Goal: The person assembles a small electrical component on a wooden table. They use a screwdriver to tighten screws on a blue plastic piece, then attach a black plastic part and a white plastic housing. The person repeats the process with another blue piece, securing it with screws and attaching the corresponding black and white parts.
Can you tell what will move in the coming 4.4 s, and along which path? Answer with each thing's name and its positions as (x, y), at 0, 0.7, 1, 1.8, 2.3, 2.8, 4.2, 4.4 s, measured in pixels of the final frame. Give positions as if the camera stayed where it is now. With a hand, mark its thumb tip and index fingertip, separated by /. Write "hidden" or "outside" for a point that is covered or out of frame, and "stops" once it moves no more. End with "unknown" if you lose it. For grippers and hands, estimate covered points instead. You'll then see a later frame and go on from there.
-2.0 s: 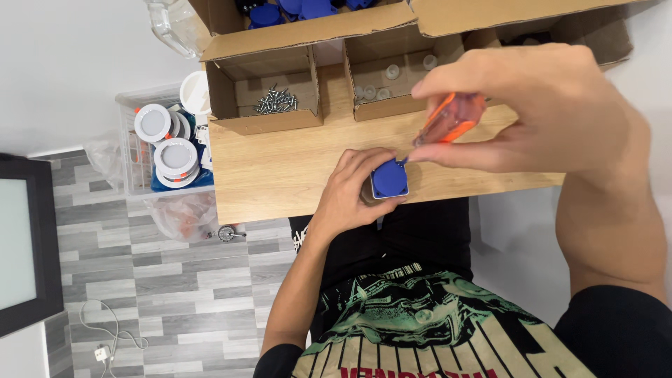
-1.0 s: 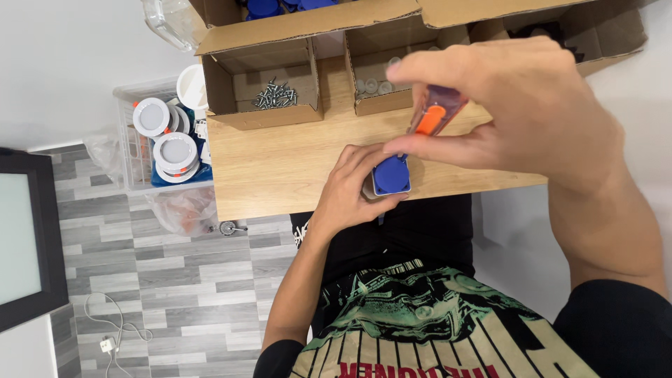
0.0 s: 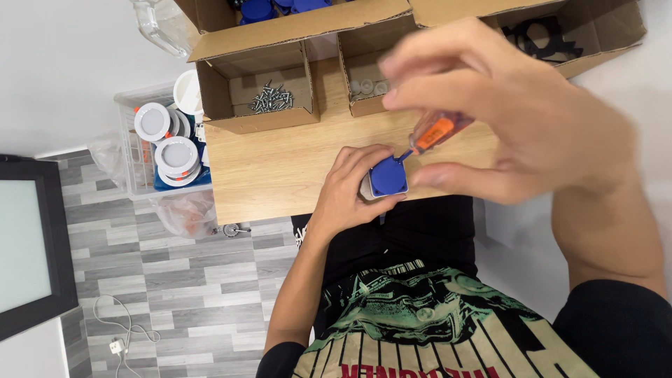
orange-handled screwdriver: (433, 133) (433, 135) (423, 136) (433, 144) (360, 77) (312, 76) (449, 156) (449, 177)
blue socket with white housing: (386, 177) (388, 178) (388, 178) (392, 181) (389, 175) (380, 164) stops
small silver screw: hidden hidden hidden hidden hidden hidden (332, 156) (340, 181)
left hand: (404, 197)/(393, 152) (405, 197)/(395, 152) (405, 199)/(394, 152) (410, 195)/(389, 157) (407, 188)/(387, 148) (398, 174)/(373, 131) (323, 171)/(312, 144) (335, 184)/(327, 161)
right hand: (419, 177)/(395, 103) (393, 141)/(413, 103) (448, 135)/(403, 111) (438, 157)/(446, 104) (385, 89)/(392, 65) (318, 83)/(320, 73) (500, 153)/(503, 143) (500, 176)/(501, 166)

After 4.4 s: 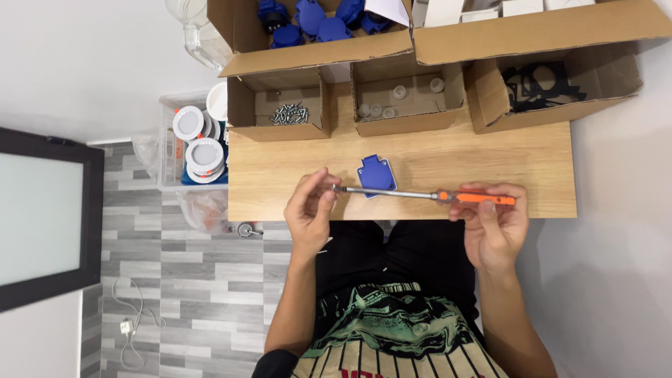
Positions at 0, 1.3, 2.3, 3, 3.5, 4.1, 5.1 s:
orange-handled screwdriver: (441, 196) (434, 221) (493, 180) (419, 155) (411, 158) (415, 163) (420, 171)
small silver screw: (336, 188) (333, 209) (384, 192) (362, 183) (365, 186) (364, 185) (370, 185)
left hand: (331, 190)/(326, 168) (333, 211)/(330, 208) (381, 203)/(380, 168) (377, 197)/(378, 166) stops
right hand: (489, 200)/(491, 191) (473, 227)/(485, 222) (535, 190)/(593, 120) (442, 159)/(443, 101) (384, 179)/(413, 123) (413, 178)/(407, 136) (403, 186)/(410, 139)

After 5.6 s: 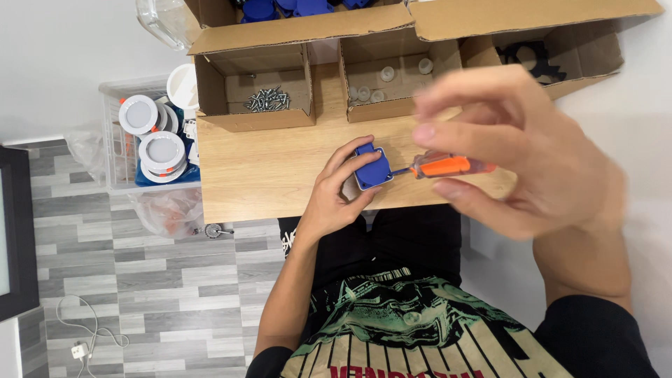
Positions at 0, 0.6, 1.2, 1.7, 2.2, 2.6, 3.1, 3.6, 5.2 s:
orange-handled screwdriver: (439, 166) (447, 171) (442, 164) (435, 161) (435, 166) (438, 177) (443, 165) (439, 169) (492, 162)
blue socket with white housing: (371, 168) (371, 168) (371, 168) (371, 168) (370, 169) (370, 168) (370, 169) (371, 169) (372, 184)
left hand: (379, 185)/(380, 155) (378, 185)/(380, 155) (379, 185)/(380, 156) (379, 185)/(380, 156) (379, 186)/(380, 156) (379, 186)/(380, 156) (379, 185)/(380, 155) (378, 186)/(380, 156) (390, 191)/(372, 169)
right hand: (436, 182)/(425, 136) (390, 198)/(453, 146) (411, 188)/(432, 122) (436, 175)/(414, 127) (403, 193)/(428, 132) (389, 218)/(420, 143) (432, 181)/(432, 135) (419, 199)/(419, 140) (501, 178)/(523, 139)

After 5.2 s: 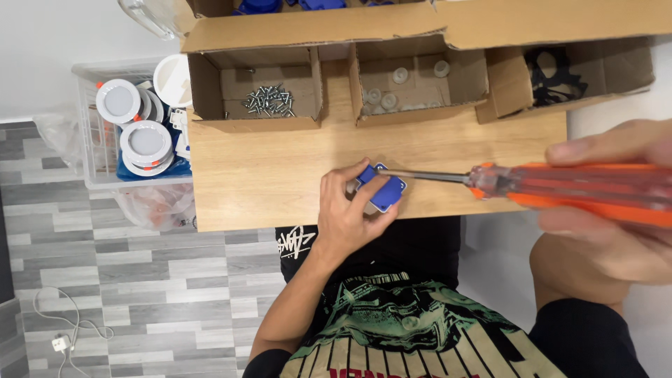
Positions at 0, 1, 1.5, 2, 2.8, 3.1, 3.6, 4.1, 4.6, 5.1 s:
orange-handled screwdriver: (525, 184) (307, 67) (415, 141) (434, 200) (446, 214) (451, 217) (451, 228) (397, 251) (312, 285) (314, 246)
small silver screw: hidden hidden (268, 113) (310, 188) (323, 208) (328, 217) (338, 239) (349, 263) (368, 304) (376, 235)
left hand: (400, 199)/(384, 177) (400, 193)/(390, 169) (348, 199)/(338, 167) (311, 204)/(304, 182) (323, 213)/(319, 207) (328, 221)/(326, 218) (337, 244)/(336, 241) (397, 266)/(394, 229) (341, 296)/(297, 253) (352, 244)/(271, 247)
right hand: (535, 202)/(562, 161) (328, 83)/(325, 72) (456, 163)/(480, 145) (478, 215)/(493, 203) (492, 225)/(504, 213) (494, 230)/(508, 219) (490, 235)/(506, 224) (378, 261)/(391, 222) (380, 209)/(372, 170) (374, 211)/(388, 162)

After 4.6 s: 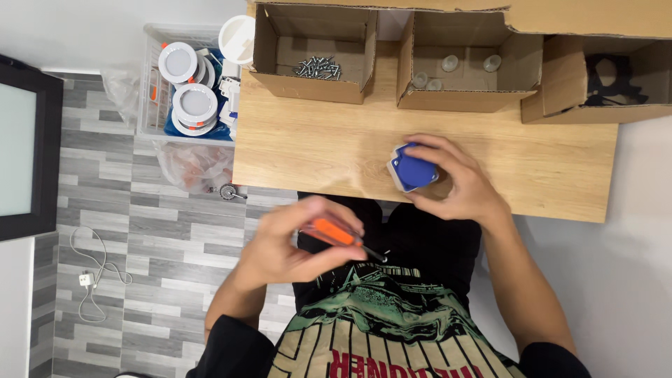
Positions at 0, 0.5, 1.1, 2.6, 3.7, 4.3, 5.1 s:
orange-handled screwdriver: (336, 234) (350, 182) (384, 185) hidden hidden hidden (422, 167)
blue socket with white housing: (414, 168) (416, 170) (416, 173) (410, 203) hidden (411, 171) (413, 169)
small silver screw: (385, 259) (408, 181) (415, 183) hidden hidden hidden hidden
left hand: (359, 255)/(329, 195) (380, 199)/(321, 157) (410, 214)/(416, 110) (437, 179)/(455, 198) (394, 185)/(457, 207) (383, 162)/(421, 186) (423, 164)/(424, 170)
right hand: (406, 190)/(406, 149) (399, 193)/(422, 145) stops

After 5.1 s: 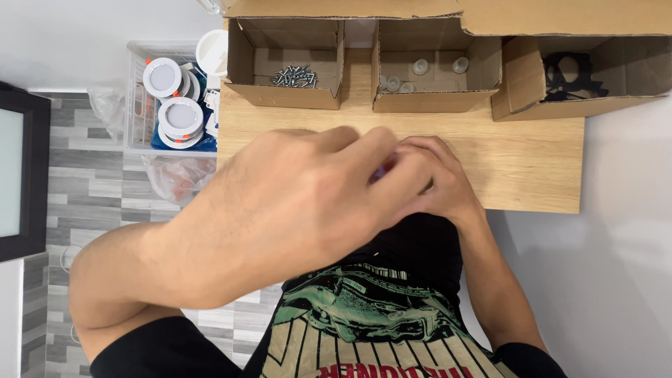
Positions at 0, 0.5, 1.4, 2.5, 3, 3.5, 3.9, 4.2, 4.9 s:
orange-handled screwdriver: (383, 168) (376, 185) hidden hidden (386, 149) (402, 168) (379, 179) (393, 164) (376, 129)
blue socket with white housing: (393, 172) (395, 170) (403, 184) (398, 168) (400, 187) (384, 165) (395, 177) stops
left hand: (384, 164)/(385, 171) (381, 196)/(419, 182) (391, 180)/(385, 165) (427, 188)/(373, 132) (347, 154)/(414, 177) (371, 169)/(486, 193) (415, 208)/(439, 142) (404, 184)/(391, 115) (371, 157)/(405, 123)
right hand: (392, 191)/(398, 149) (400, 179)/(401, 150) (394, 185)/(396, 148) (392, 187)/(398, 147) (377, 190)/(391, 154) (393, 173)/(391, 168) (380, 187)/(384, 165) (382, 191)/(393, 145) (381, 192)/(397, 151)

